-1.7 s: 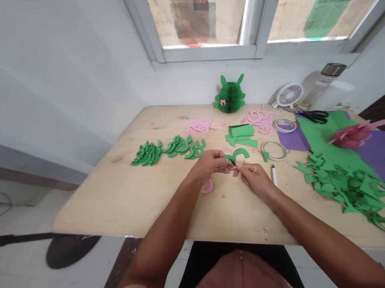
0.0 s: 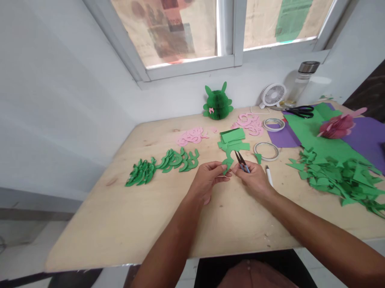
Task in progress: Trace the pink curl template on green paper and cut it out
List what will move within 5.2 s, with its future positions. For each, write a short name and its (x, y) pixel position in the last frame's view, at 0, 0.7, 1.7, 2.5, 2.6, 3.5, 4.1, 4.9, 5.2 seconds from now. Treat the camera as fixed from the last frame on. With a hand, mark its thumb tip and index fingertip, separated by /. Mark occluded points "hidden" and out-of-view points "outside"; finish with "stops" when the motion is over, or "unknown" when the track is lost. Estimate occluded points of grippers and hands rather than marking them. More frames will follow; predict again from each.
left hand: (230, 166)/(228, 170) (226, 163)/(227, 165) (231, 169)/(223, 173) (230, 169)/(228, 170) (230, 168)/(228, 171) (230, 169)/(225, 173) (225, 171)/(228, 159) (229, 168)/(231, 169) (230, 167)/(229, 170)

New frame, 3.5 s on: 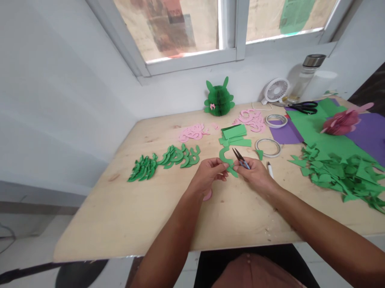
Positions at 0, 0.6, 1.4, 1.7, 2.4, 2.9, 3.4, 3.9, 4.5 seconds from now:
green paper curl cutout: (227, 161) (232, 160) (232, 162) (231, 164) (223, 163) (222, 163) (223, 164) (228, 170) (231, 169)
small thread snips: (241, 159) (244, 155) (245, 155) (243, 156) (233, 162) (233, 164) (233, 163) (243, 162) (245, 158)
left hand: (231, 165)/(226, 169) (226, 166)/(229, 155) (230, 164)/(232, 165) (231, 163)/(230, 166) (222, 159)/(221, 162) (220, 158)/(218, 161) (223, 161)/(222, 165) (230, 167)/(228, 170) (232, 167)/(230, 170)

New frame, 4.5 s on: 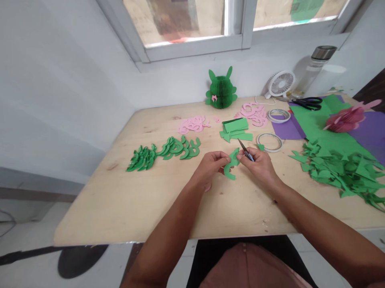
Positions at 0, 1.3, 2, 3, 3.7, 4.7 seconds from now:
green paper curl cutout: (232, 162) (228, 162) (232, 163) (230, 152) (219, 146) (220, 147)
small thread snips: (246, 151) (245, 155) (249, 147) (253, 145) (239, 152) (236, 156)
left hand: (233, 160)/(231, 163) (230, 156)/(228, 159) (236, 168)/(231, 167) (231, 155)/(227, 157) (222, 149)/(218, 150) (224, 152)/(218, 152)
right hand: (237, 156)/(239, 160) (237, 157)/(235, 159) (240, 151)/(242, 156) (242, 149)/(245, 155) (242, 149)/(235, 165) (237, 153)/(233, 169)

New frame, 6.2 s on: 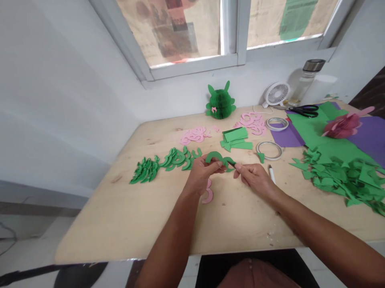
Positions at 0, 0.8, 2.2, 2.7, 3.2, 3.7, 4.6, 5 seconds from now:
green paper curl cutout: (221, 159) (220, 159) (220, 160) (219, 157) (225, 162) (228, 166) (230, 163) (226, 161)
small thread snips: (235, 166) (234, 166) (234, 165) (238, 165) (252, 157) (246, 162) (248, 160) (247, 159)
left hand: (224, 163)/(221, 166) (224, 164)/(220, 164) (224, 164)/(221, 165) (221, 161)/(217, 161) (227, 166)/(223, 167) (231, 171)/(227, 172) (234, 169)/(229, 169) (230, 165)/(222, 166)
right hand: (235, 164)/(235, 180) (235, 165)/(235, 179) (235, 164)/(236, 179) (238, 162)/(235, 176) (241, 159)/(241, 159) (236, 167)/(240, 173) (236, 165)/(240, 169) (237, 163)/(239, 169)

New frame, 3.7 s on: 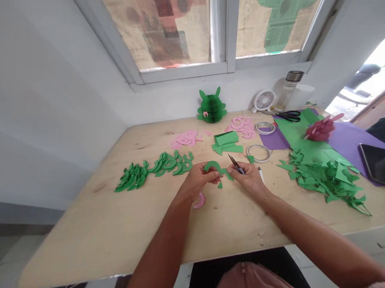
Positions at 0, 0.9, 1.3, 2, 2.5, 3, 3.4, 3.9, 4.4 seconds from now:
green paper curl cutout: (219, 169) (221, 167) (217, 164) (214, 163) (210, 162) (204, 159) stops
small thread snips: (236, 165) (238, 162) (237, 161) (235, 164) (235, 164) (228, 169) stops
left hand: (222, 174)/(218, 175) (224, 172)/(220, 172) (221, 169)/(213, 169) (219, 167)/(213, 169) (216, 165)/(209, 170) (212, 162)/(203, 166) stops
right hand: (227, 170)/(230, 176) (226, 168)/(230, 172) (227, 166)/(230, 171) (225, 171)/(227, 174) (225, 170)/(226, 173) (227, 164)/(224, 177) stops

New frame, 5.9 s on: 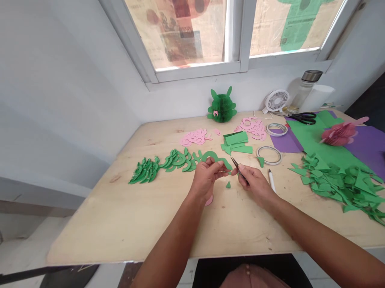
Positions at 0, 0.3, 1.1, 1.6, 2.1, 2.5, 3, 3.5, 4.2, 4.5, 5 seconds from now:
green paper curl cutout: (217, 158) (221, 161) (237, 186) (232, 184) (231, 182) (231, 181) (229, 181) (227, 179) stops
small thread snips: (238, 169) (241, 166) (247, 163) (249, 161) (246, 162) (246, 162) (241, 161) (236, 168) stops
left hand: (226, 162)/(216, 166) (230, 166)/(224, 170) (233, 177)/(243, 175) (231, 166)/(233, 166) (238, 172)/(233, 175) (238, 170)/(233, 174) (235, 169)/(231, 173) (232, 167)/(228, 170) stops
right hand: (239, 165)/(234, 177) (234, 171)/(234, 173) (241, 165)/(248, 177) (240, 167)/(243, 172) (238, 166)/(240, 171) (237, 169)/(240, 172) (240, 163)/(236, 172) (237, 165)/(240, 183) (236, 166)/(243, 184) (235, 166)/(241, 184) (237, 165)/(237, 181)

